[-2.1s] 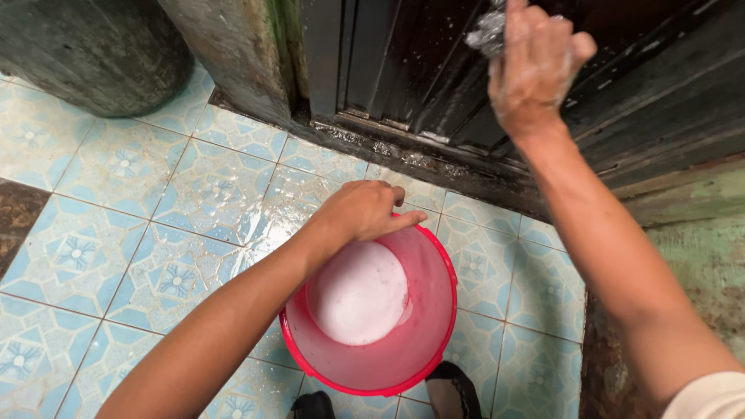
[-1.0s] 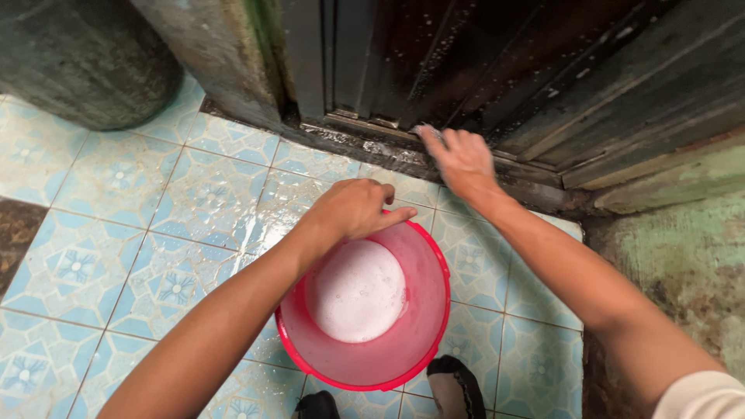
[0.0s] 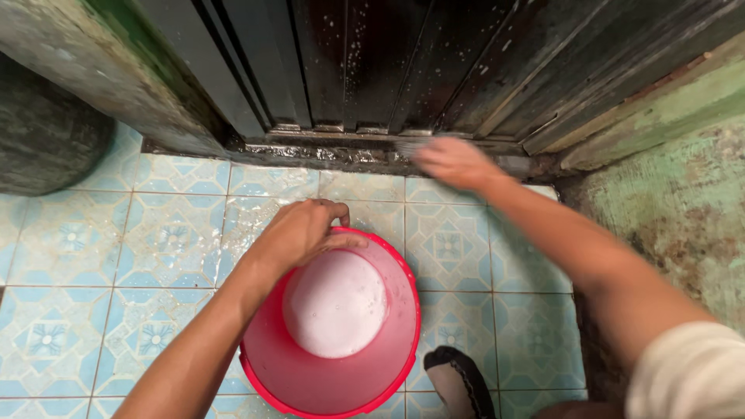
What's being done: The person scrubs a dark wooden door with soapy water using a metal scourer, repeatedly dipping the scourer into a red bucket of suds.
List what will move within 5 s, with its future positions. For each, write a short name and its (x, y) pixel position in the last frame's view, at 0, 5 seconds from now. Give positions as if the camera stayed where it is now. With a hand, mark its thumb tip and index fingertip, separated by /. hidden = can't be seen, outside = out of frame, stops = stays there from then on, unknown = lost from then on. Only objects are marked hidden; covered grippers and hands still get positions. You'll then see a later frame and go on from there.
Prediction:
metal scourer: (410, 151) outside
red plastic bucket: (331, 319) (441, 275)
left hand: (366, 239)/(338, 228) (451, 195)/(434, 190)
right hand: (432, 169)/(419, 162) (709, 57)/outside

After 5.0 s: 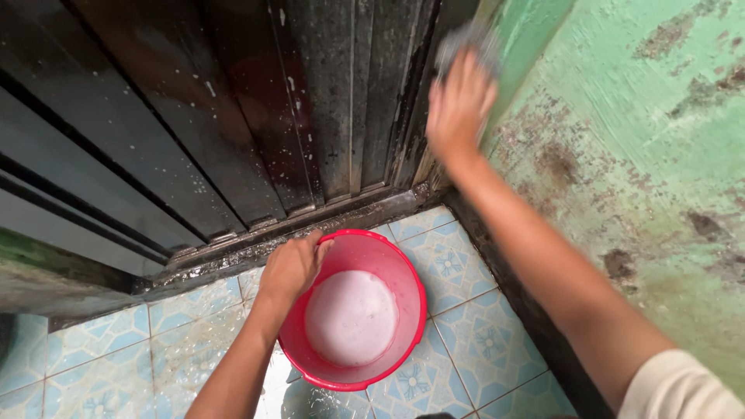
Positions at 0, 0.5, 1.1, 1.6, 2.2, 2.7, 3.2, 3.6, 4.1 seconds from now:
metal scourer: (468, 49) (482, 39) (418, 101) (414, 153) (418, 181) (415, 177) (398, 165) (413, 83) (345, 291)
left hand: (329, 241)/(318, 244) (328, 240)/(318, 241) (330, 241)/(318, 241) (328, 241)/(314, 238) (329, 243)/(315, 245) (329, 242)/(315, 245) (325, 246)/(311, 250) (317, 248)/(304, 252) (318, 256)/(309, 257)
right hand: (436, 87)/(465, 54) (420, 68)/(459, 40) (410, 137)/(408, 102) (384, 180)/(402, 166) (387, 205)/(409, 182) (388, 196)/(413, 170) (393, 192)/(384, 173) (408, 118)/(385, 111) (353, 328)/(347, 324)

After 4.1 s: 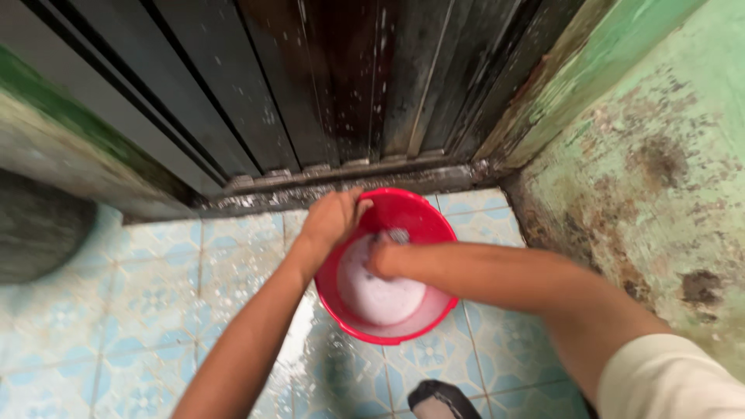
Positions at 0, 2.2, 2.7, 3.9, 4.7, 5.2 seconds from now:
metal scourer: (384, 244) hidden hidden (427, 148) (426, 173) (425, 155)
left hand: (370, 201)/(360, 201) (369, 196)/(357, 198) (370, 193)/(357, 194) (362, 201)/(349, 201) (349, 207)/(337, 212) (339, 215)/(327, 222)

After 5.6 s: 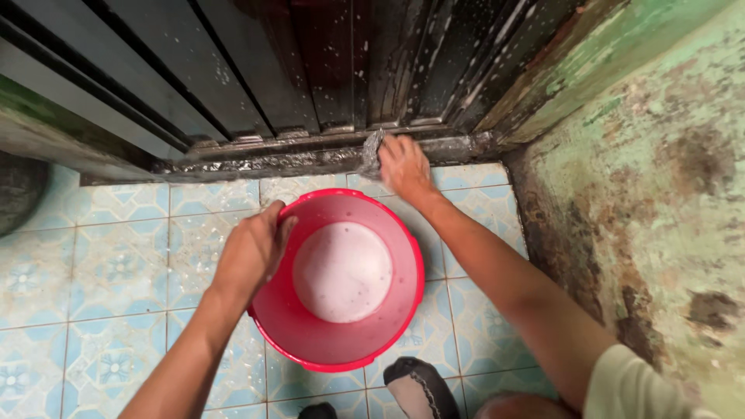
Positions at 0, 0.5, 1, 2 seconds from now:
metal scourer: (375, 152) (434, 132) (432, 135) (310, 275)
left hand: (293, 217)/(280, 223) (293, 218)/(280, 224) (294, 216)/(280, 222) (307, 212)/(299, 208)
right hand: (384, 162)/(381, 152) (427, 144)/(446, 140) (428, 147)/(440, 140) (332, 287)/(318, 267)

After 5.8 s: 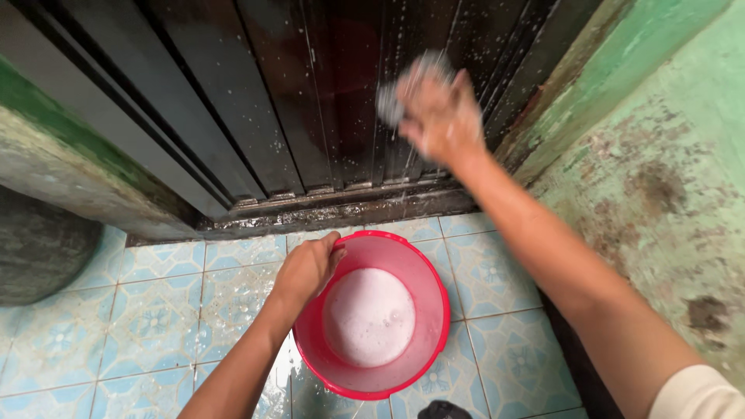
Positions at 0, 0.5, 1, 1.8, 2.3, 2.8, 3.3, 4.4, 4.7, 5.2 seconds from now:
metal scourer: (407, 91) (393, 162) (389, 187) (423, 187) (386, 203) (414, 189) (335, 195) (286, 210) (264, 216) (289, 307)
red plastic bucket: (370, 314) (372, 311) (371, 310) (369, 312) (373, 311) (372, 312) (322, 332) (281, 338) (279, 339) (282, 326)
left hand: (342, 249)/(332, 248) (344, 249)/(333, 251) (343, 250)/(330, 252) (340, 249)/(328, 251) (344, 251)/(331, 255) (337, 256)/(327, 259) (278, 283)/(271, 286) (233, 291)/(225, 289) (230, 294)/(223, 289) (225, 310)/(226, 302)
right hand: (397, 118)/(399, 75) (394, 184)/(388, 166) (406, 199)/(382, 183) (429, 198)/(417, 183) (402, 215)/(391, 209) (410, 208)/(410, 198) (360, 204)/(339, 193) unknown

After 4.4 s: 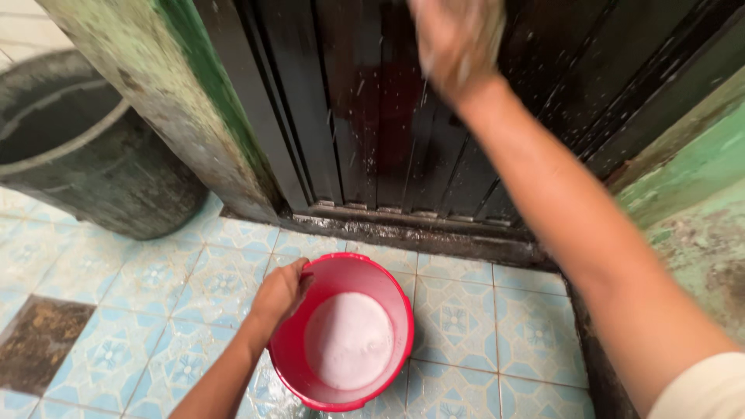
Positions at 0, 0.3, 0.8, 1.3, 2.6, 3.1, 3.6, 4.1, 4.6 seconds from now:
metal scourer: (379, 222) (363, 222) (355, 307) (349, 380) hidden hidden hidden outside outside
red plastic bucket: (341, 332) (336, 335) (339, 329) (335, 376) (44, 218) stops
left hand: (311, 276)/(304, 273) (307, 278)/(302, 272) (298, 291)/(300, 284) (305, 294)/(313, 283) outside outside outside outside outside

